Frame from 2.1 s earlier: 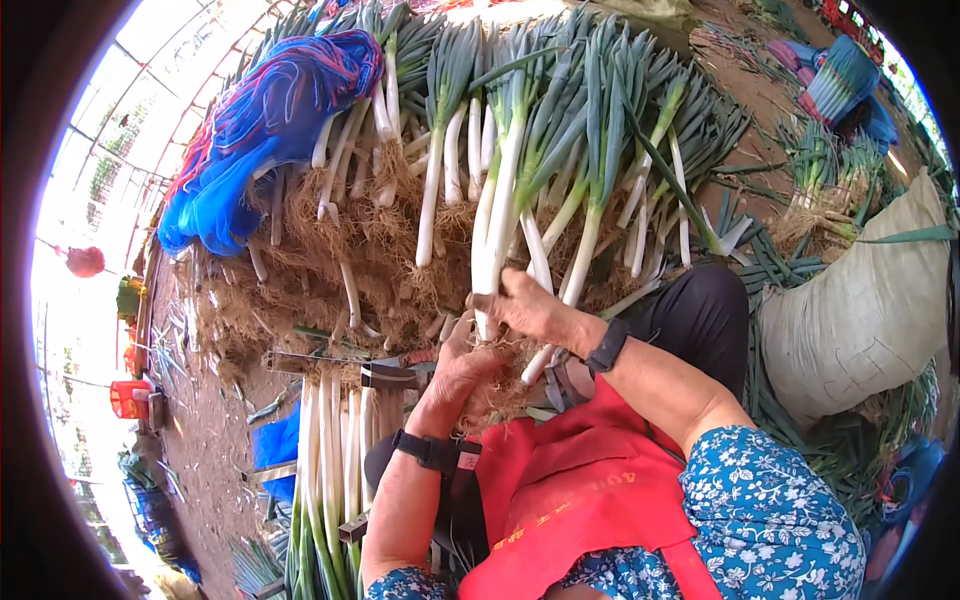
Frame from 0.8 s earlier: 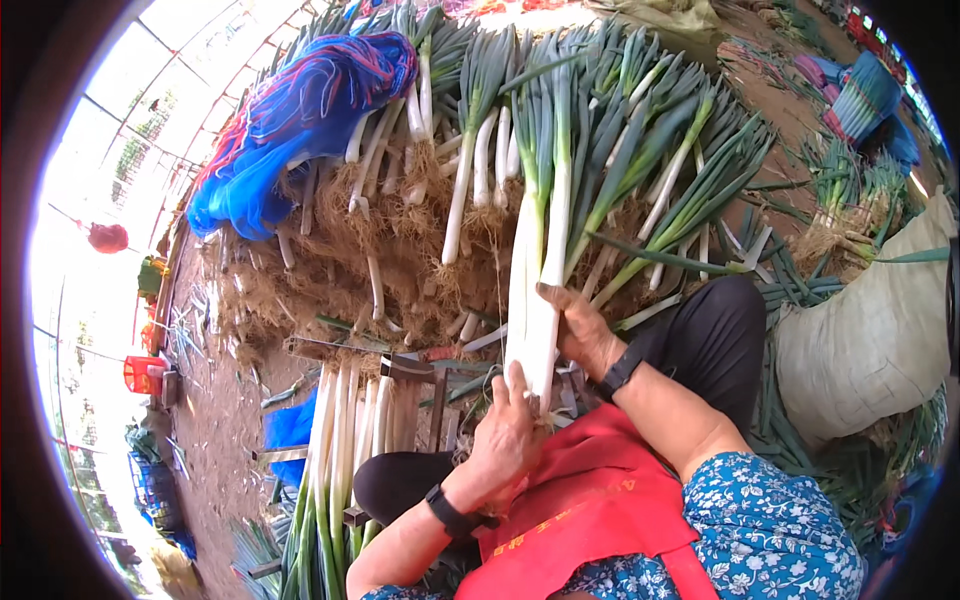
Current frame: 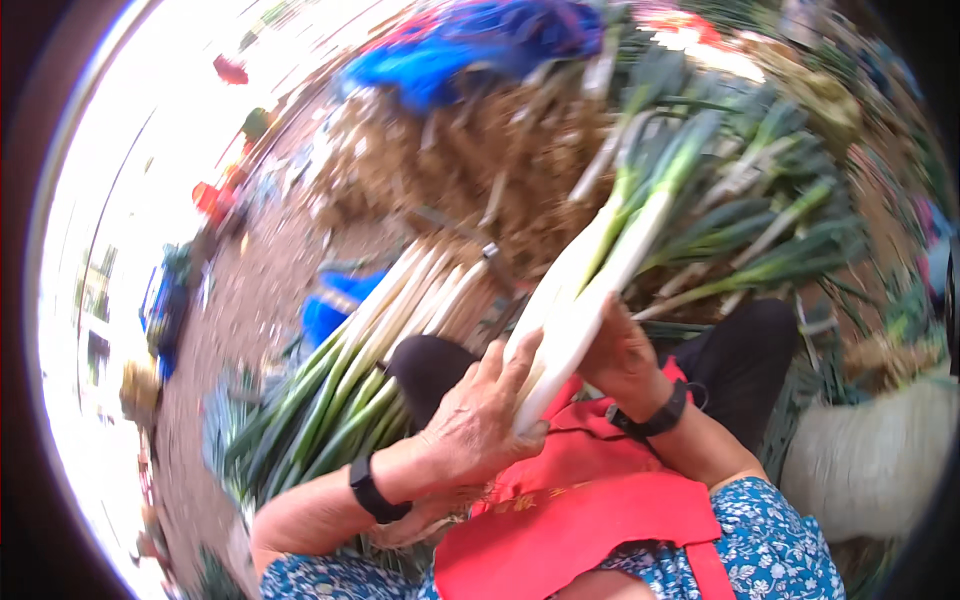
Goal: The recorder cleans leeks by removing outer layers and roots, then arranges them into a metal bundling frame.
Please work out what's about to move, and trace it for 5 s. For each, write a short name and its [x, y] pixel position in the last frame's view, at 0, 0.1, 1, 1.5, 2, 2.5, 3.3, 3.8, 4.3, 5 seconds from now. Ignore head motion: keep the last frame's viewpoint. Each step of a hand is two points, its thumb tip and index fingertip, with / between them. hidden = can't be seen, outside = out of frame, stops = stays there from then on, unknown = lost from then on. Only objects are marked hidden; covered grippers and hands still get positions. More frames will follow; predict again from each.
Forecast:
bunch of leeks: [607, 255] [552, 277] [189, 376] [282, 420] [325, 389] [344, 382] [342, 395] [359, 390] [349, 384] [357, 392]
left hand: [534, 435]/[524, 331] [486, 464]/[467, 347] [305, 330]/[272, 297] [339, 318]/[328, 301] [338, 424]/[331, 414] [324, 426]/[319, 417] [346, 425]/[333, 406] [365, 417]/[352, 403] [367, 411]/[352, 395] [368, 414]/[353, 390]
right hand: [616, 294]/[566, 283] [581, 301]/[519, 291] [232, 384]/[199, 353] [333, 372]/[278, 361] [391, 352]/[361, 323] [438, 314]/[419, 300] [469, 269]/[452, 269] [464, 286]/[454, 274] [440, 276]/[423, 262] [449, 303]/[433, 298]

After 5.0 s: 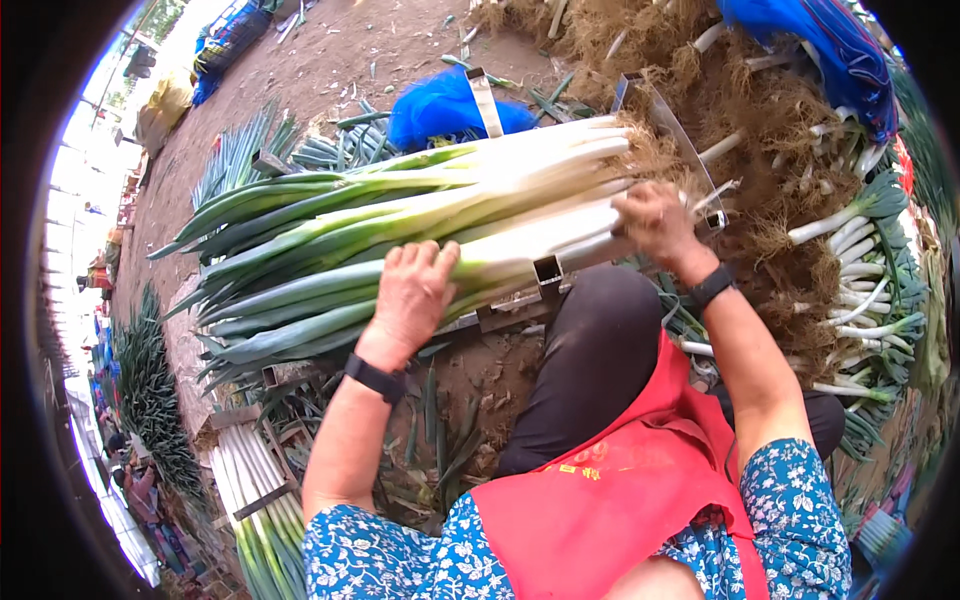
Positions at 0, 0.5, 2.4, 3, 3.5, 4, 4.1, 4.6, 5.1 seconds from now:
bunch of leeks: [450, 247] [427, 248] [445, 224] [461, 223] [480, 223] hidden hidden hidden hidden
left hand: [449, 283]/[451, 245] [448, 269]/[456, 244] [444, 184]/[435, 156] [514, 174]/[497, 168] [526, 178]/[514, 165] [501, 177]/[503, 170] [498, 177]/[502, 169] [469, 155]/[472, 137] [730, 242]/[738, 233]
right hand: [627, 223]/[615, 203] [605, 209]/[602, 194] [644, 156]/[637, 150] [628, 145]/[625, 134] [560, 154]/[563, 154] [781, 144]/[771, 138] [738, 232]/[733, 230] [779, 301]/[777, 306] [824, 312]/[837, 333]

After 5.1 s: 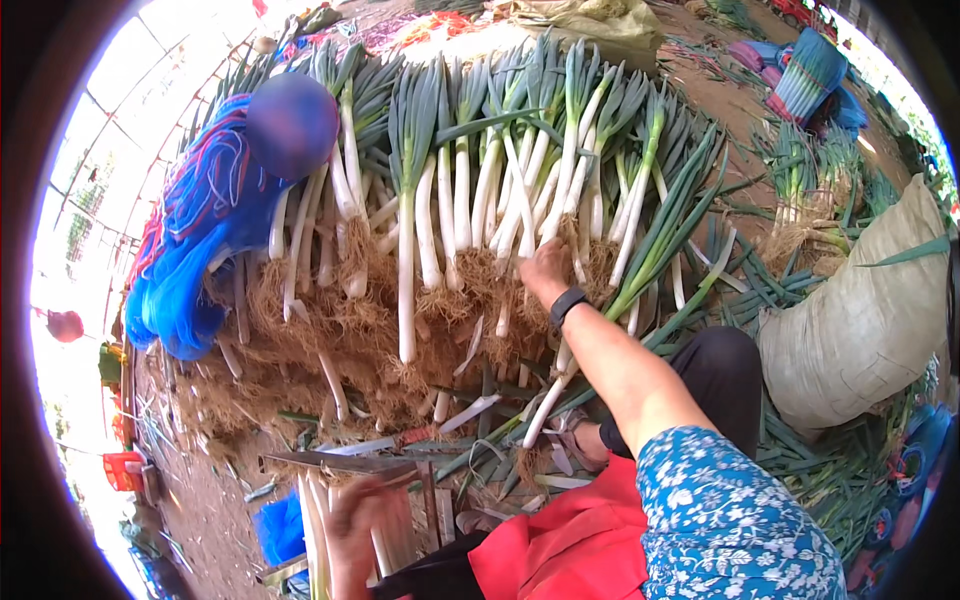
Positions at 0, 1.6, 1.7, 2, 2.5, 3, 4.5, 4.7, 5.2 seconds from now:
bunch of leeks: [406, 202] [435, 280] [434, 280] [425, 266] [510, 381] [386, 478] outside outside outside
pair of leeks: [578, 157] [577, 178] [580, 174] [598, 208] hidden hidden hidden hidden hidden
left hand: [378, 503]/[373, 484] [483, 455]/[479, 439] [480, 457]/[477, 440] [462, 468]/[469, 436] [552, 517]/[528, 477] outside outside outside outside
right hand: [529, 253]/[557, 232] [555, 169]/[572, 173] [559, 169]/[573, 174] [579, 206]/[576, 213] [558, 471]/[532, 477] outside/[365, 556] [348, 547]/[318, 539] [362, 536]/[337, 537] [352, 549]/[329, 552]

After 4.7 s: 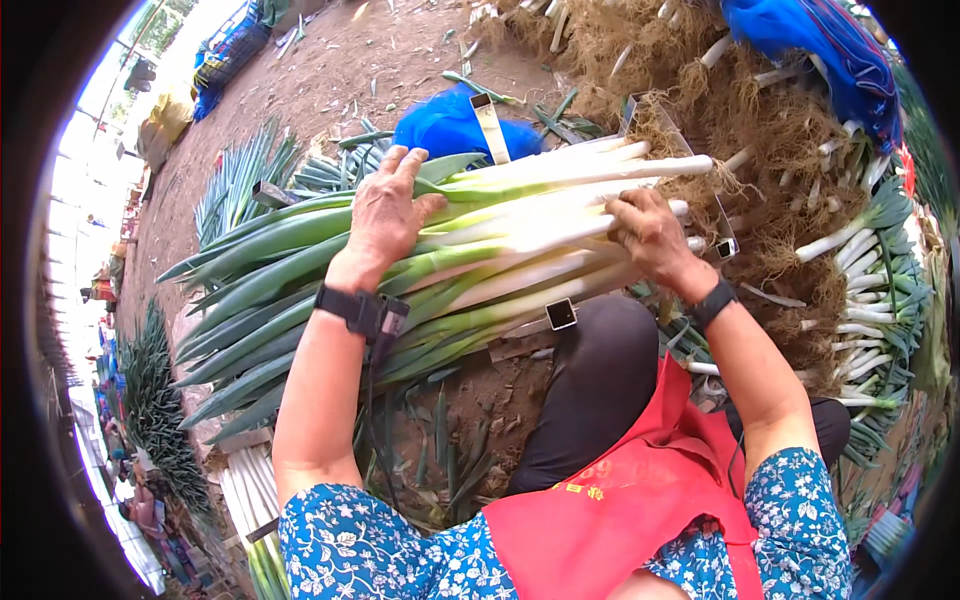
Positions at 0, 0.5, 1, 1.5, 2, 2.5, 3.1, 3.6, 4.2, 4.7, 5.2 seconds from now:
bunch of leeks: [480, 222] [496, 264] [488, 294] [508, 266] [508, 266] hidden hidden hidden hidden hidden hidden
left hand: [435, 199]/[423, 163] [379, 275]/[392, 238] [385, 337]/[393, 301] [460, 338]/[469, 306] [475, 335]/[481, 315] [485, 326]/[487, 317] [489, 318]/[489, 290] [515, 331]/[505, 296] [502, 316]/[497, 282] [493, 303]/[497, 282] [500, 311]/[508, 295]
right hand: [618, 238]/[608, 206] [636, 237]/[622, 206] [642, 242]/[634, 237] [655, 260]/[647, 246] [639, 274]/[633, 254] [562, 222]/[550, 201] [590, 254]/[571, 233] [623, 248]/[604, 233] [593, 272]/[592, 264] [598, 260]/[600, 253] [572, 266]/[563, 252]

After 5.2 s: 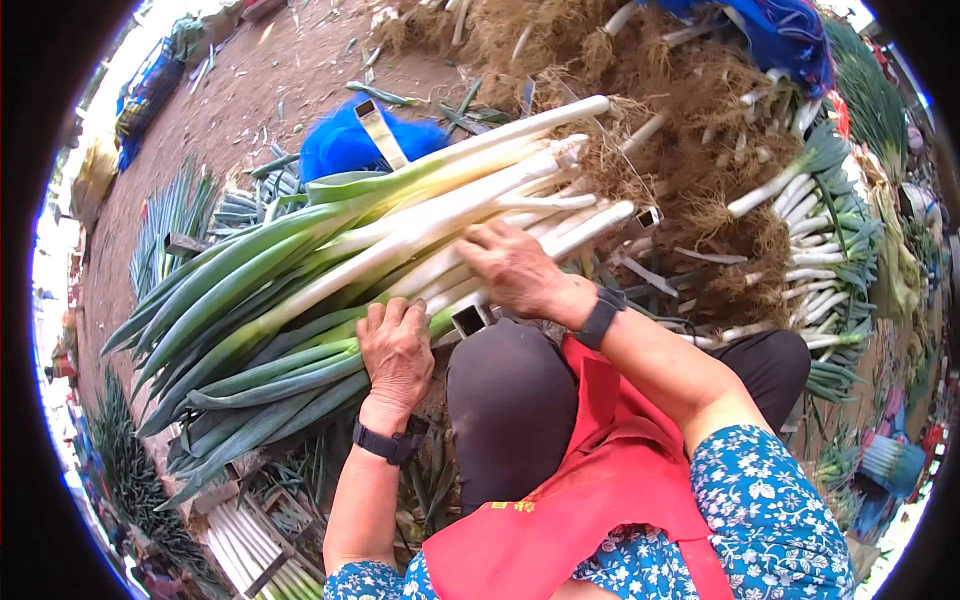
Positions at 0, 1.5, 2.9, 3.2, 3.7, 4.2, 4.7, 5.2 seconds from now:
thin leek: hidden [369, 235] [369, 235] [369, 235] [369, 235] [378, 235] [204, 121] hidden
left hand: [420, 322]/[424, 304] [399, 317]/[395, 277] [377, 353]/[366, 320] [361, 342]/[349, 310] [379, 304]/[377, 263] [365, 259]/[355, 240] [285, 215]/[217, 159] unknown
right hand: [487, 262]/[476, 250] [520, 250]/[502, 235] [556, 258]/[543, 235] [547, 250]/[539, 227] [529, 235]/[514, 202] [540, 222]/[524, 195] [468, 156]/[462, 127] [534, 167]/[529, 143]

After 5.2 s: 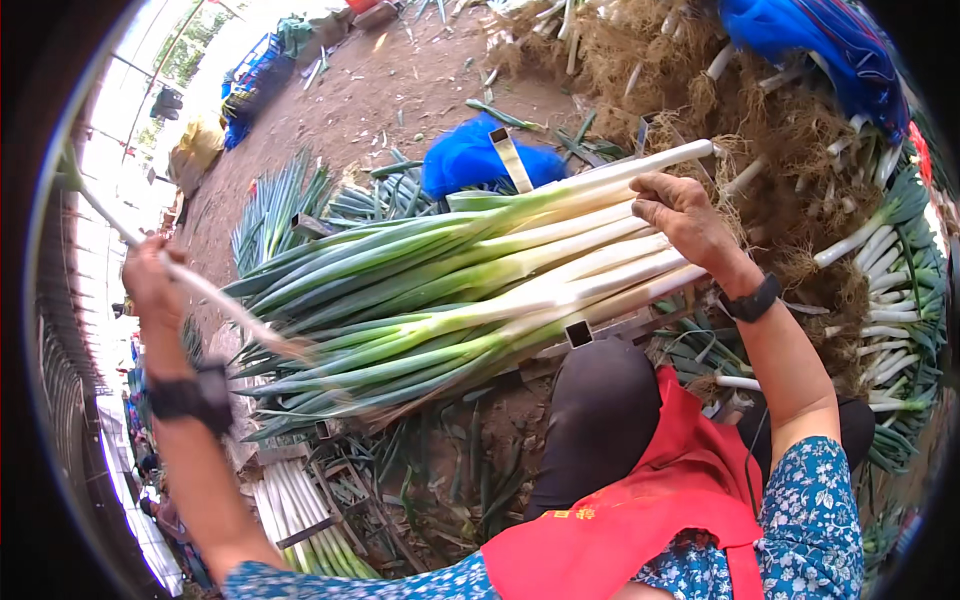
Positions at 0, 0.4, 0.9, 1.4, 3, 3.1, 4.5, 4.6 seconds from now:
thick leek: [502, 213] [498, 208] [512, 315] [494, 307] [504, 279] stops
leek with long roots: hidden hidden hidden hidden [813, 397] [813, 396] [763, 190] [737, 209]
left hand: [154, 249]/[154, 243] [468, 247]/[467, 185] [487, 369]/[490, 315] [492, 362]/[482, 311] [464, 345]/[471, 280] [468, 341]/[474, 276] [509, 342]/[503, 276] [513, 334]/[499, 275]
right hand: [635, 209]/[631, 186] [601, 196]/[601, 182] [636, 305]/[625, 281] [610, 305]/[600, 260] [700, 362]/[697, 356] [714, 368]/[710, 365] [731, 150]/[755, 130] [680, 171]/[711, 140]

